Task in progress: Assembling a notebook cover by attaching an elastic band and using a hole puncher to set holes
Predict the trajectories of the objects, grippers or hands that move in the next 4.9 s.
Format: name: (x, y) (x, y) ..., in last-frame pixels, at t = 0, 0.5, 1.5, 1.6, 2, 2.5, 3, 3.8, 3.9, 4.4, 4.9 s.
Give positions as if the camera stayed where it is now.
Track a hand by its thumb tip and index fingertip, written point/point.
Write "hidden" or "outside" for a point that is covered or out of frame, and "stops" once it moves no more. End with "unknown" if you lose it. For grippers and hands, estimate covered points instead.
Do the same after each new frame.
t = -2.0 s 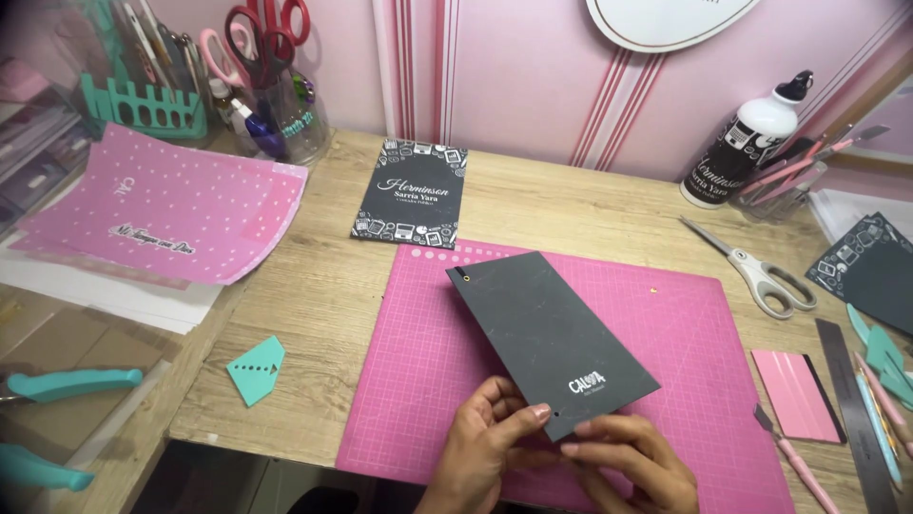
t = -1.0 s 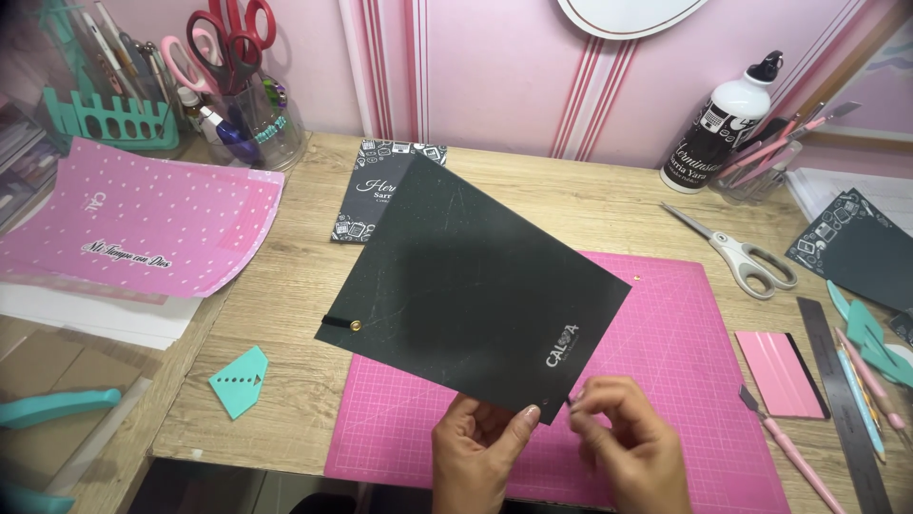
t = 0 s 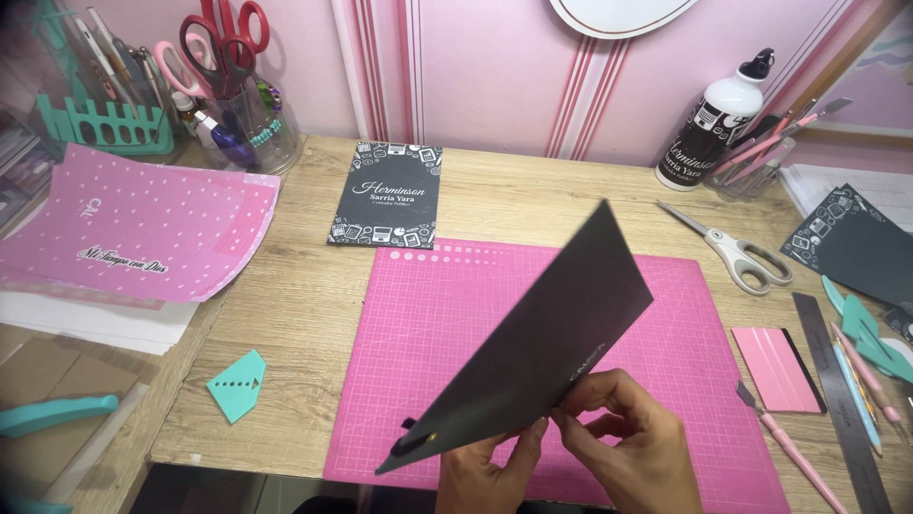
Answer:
dark notebook cover with white logo: (539, 350) (515, 333) (518, 306) (523, 291) (568, 273) (577, 263) (539, 270) (465, 282) (465, 283) (465, 284) (522, 319)
black elastic band with round charm: (408, 441) (395, 431) (439, 300) (442, 291) (460, 237) (497, 167) (519, 226) (460, 262) (462, 261) (465, 261) (533, 330)
left hand: (542, 425)/(543, 404) (546, 436)/(535, 405) (559, 429)/(554, 417) (559, 423)/(560, 414) (567, 413)/(569, 393) (512, 399)/(546, 380) (567, 373)/(569, 351) (599, 344)/(570, 345) (585, 334)/(570, 339) (593, 331)/(567, 316) (518, 346)/(492, 337)
right hand: (558, 419)/(570, 415) (556, 427)/(581, 415) (559, 430)/(575, 403) (558, 423)/(577, 399) (561, 414)/(574, 387) (563, 391)/(566, 389) (581, 409)/(580, 340) (595, 351)/(606, 337) (597, 354)/(605, 338) (590, 333)/(587, 318) (591, 310)/(593, 308)

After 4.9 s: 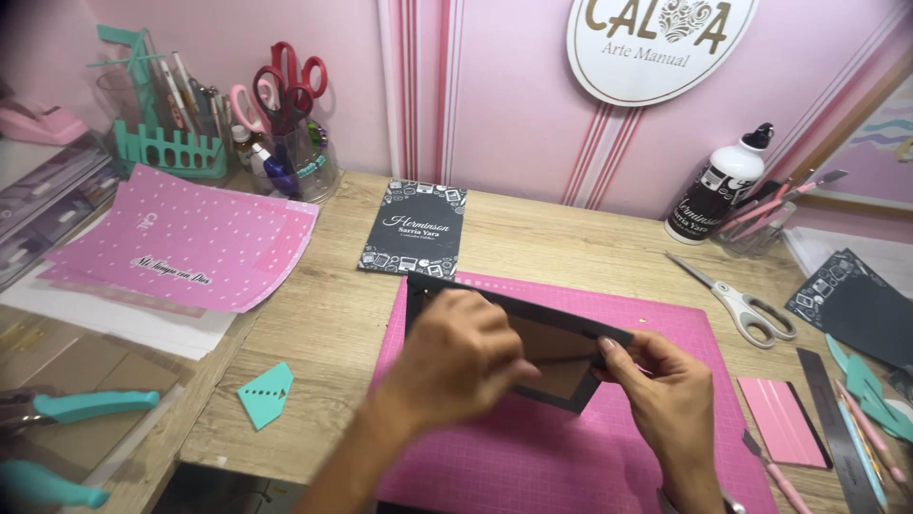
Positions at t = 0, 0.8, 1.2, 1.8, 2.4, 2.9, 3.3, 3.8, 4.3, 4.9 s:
dark notebook cover with white logo: (539, 347) (498, 416) (500, 414) (501, 413) (513, 416) (511, 413) (517, 407) (580, 356) (557, 387) (561, 421)
black elastic band with round charm: (549, 358) (484, 355) (484, 349) (487, 355) (469, 355) (468, 353) (457, 346) (493, 318) (523, 296) (599, 320)
left hand: (536, 370)/(512, 360) (447, 357)/(457, 343) (443, 347)/(448, 336) (450, 372)/(453, 333) (554, 343)/(555, 346) (569, 362)/(557, 368) (580, 337)/(573, 335) (576, 428)/(524, 399) (520, 468)/(488, 409) (483, 415)/(499, 367)
right hand: (603, 344)/(605, 344) (555, 378)/(564, 374) (566, 383)/(572, 350) (568, 398)/(582, 350) (563, 402)/(583, 356) (564, 403)/(584, 360) (583, 377)/(575, 363) (576, 463)/(572, 427) (585, 437)/(569, 430) (638, 315)/(642, 313)

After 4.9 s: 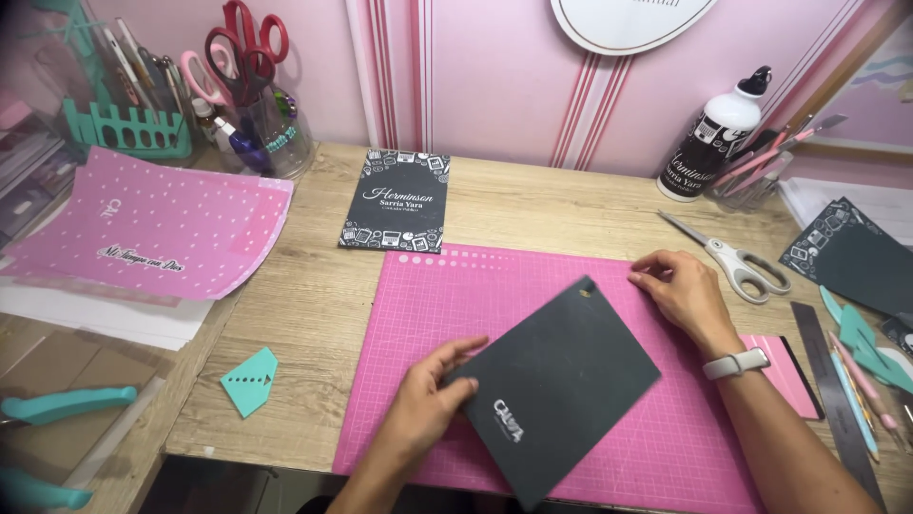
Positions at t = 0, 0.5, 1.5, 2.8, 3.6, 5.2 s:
dark notebook cover with white logo: (553, 388) (567, 377) (558, 395) (558, 302) (559, 336) (490, 328)
black elastic band with round charm: (589, 284) (615, 298) (689, 336) hidden hidden hidden
small gold eyelet: (632, 274) hidden hidden hidden (484, 289) (555, 380)
left hand: (473, 388)/(488, 338) (485, 350)/(486, 311) (496, 327)/(504, 290) (526, 339)/(527, 304) (479, 294)/(473, 274) unknown
right hand: (631, 276)/(635, 274) (568, 321)/(572, 308) (518, 330)/(509, 333) (542, 321)/(536, 295) (555, 296)/(556, 276) (431, 398)/(380, 339)

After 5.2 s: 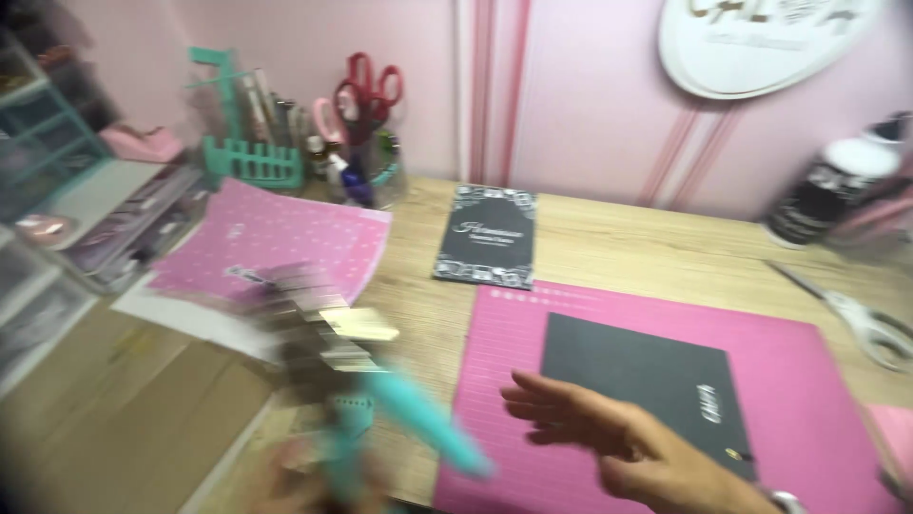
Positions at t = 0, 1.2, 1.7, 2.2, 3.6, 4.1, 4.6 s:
dark notebook cover with white logo: (649, 388) (661, 409) (650, 368) (652, 401) (725, 459) (717, 436) outside
metal hole punch pliers with teal handles: hidden (796, 431) outside hidden outside hidden hidden
black elastic band with round charm: hidden hidden (571, 474) hidden (827, 357) (826, 341) outside
small gold eyelet: (733, 454) hidden (790, 359) (827, 380) (889, 419) (884, 390) hidden
right hand: (598, 458)/(518, 385) (755, 448)/(701, 367) outside unknown

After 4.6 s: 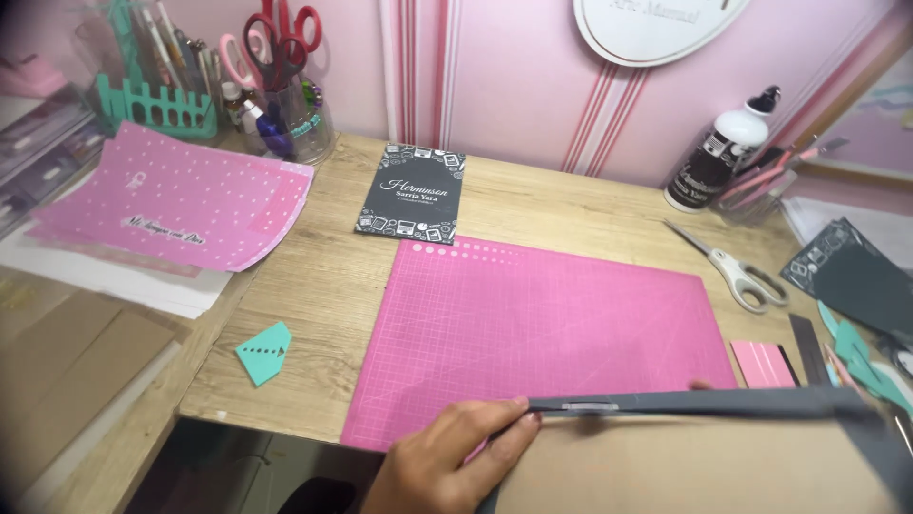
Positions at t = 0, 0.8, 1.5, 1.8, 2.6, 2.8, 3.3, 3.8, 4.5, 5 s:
dark notebook cover with white logo: (685, 457) (631, 478) (634, 465) (625, 442) (476, 302) (496, 357) (449, 419) (432, 473) (445, 476) (466, 490)
metal hole punch pliers with teal handles: hidden (857, 493) (811, 469) (793, 461) (607, 444) (603, 453) (602, 448) (594, 443) (599, 444) (602, 443)
black elastic band with round charm: (589, 407) (566, 444) (572, 434) (579, 436) (635, 238) (654, 329) (577, 405) (503, 478) (511, 480) (531, 496)
small gold eyelet: hidden hidden hidden hidden (624, 264) (661, 366) hidden hidden hidden hidden
left hand: (509, 438)/(536, 424) (502, 445)/(516, 438) (489, 428)/(508, 415) (515, 457)/(511, 448) (519, 424)/(511, 403) (521, 435)/(520, 416) (515, 439)/(521, 418) (466, 452)/(493, 429) (477, 453)/(497, 429) (505, 454)/(500, 441)

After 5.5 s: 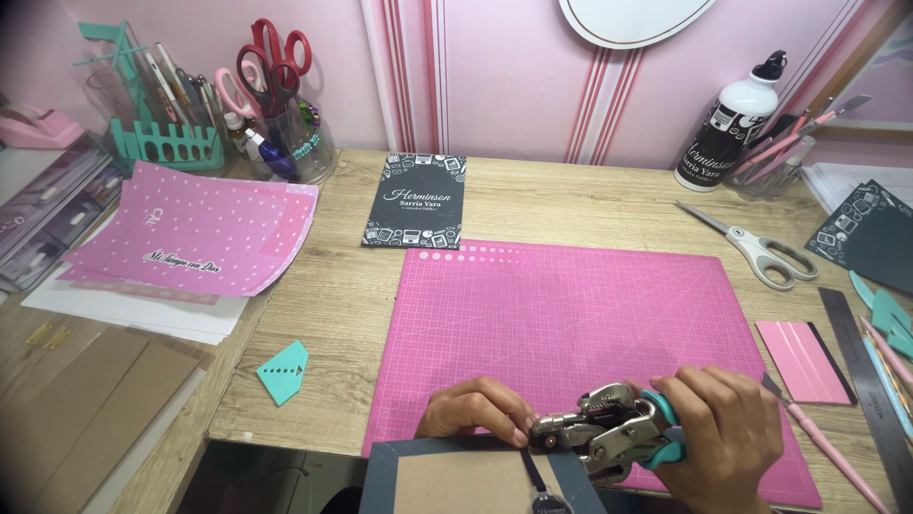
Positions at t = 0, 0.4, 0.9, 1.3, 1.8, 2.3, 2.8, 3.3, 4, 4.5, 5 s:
dark notebook cover with white logo: (478, 481) (485, 480) (508, 462) (519, 242) (519, 207) (504, 195) (503, 203) (492, 197) (492, 196) (493, 202) (531, 178)
metal hole punch pliers with teal handles: (613, 433) (613, 423) (600, 390) (595, 329) (584, 317) (590, 333) (591, 343) (574, 347) (574, 339) (567, 343) (590, 335)
black elastic band with round charm: (546, 500) (553, 479) (622, 288) (671, 152) (624, 117) (607, 74) (610, 92) (584, 92) (579, 89) (581, 108) (634, 94)
small gold eyelet: hidden hidden hidden (661, 173) (618, 134) (603, 96) (607, 112) (580, 109) (576, 104) (577, 122) (629, 109)
left hand: (505, 455)/(517, 441) (505, 453)/(519, 424) (516, 408)/(511, 401) (527, 343)/(512, 313) (530, 318)/(511, 280) (526, 327)/(515, 299) (524, 335)/(511, 304) (522, 326)/(512, 300) (527, 316)/(513, 292) (521, 318)/(523, 334) (541, 293)/(542, 311)
right hand: (630, 389)/(657, 382) (649, 400)/(658, 380) (642, 385)/(641, 357) (614, 316)/(618, 311) (600, 330)/(609, 316) (613, 350)/(593, 306) (621, 363)/(610, 312) (575, 363)/(574, 317) (555, 338)/(571, 315) (550, 351)/(566, 320) (575, 379)/(576, 321)

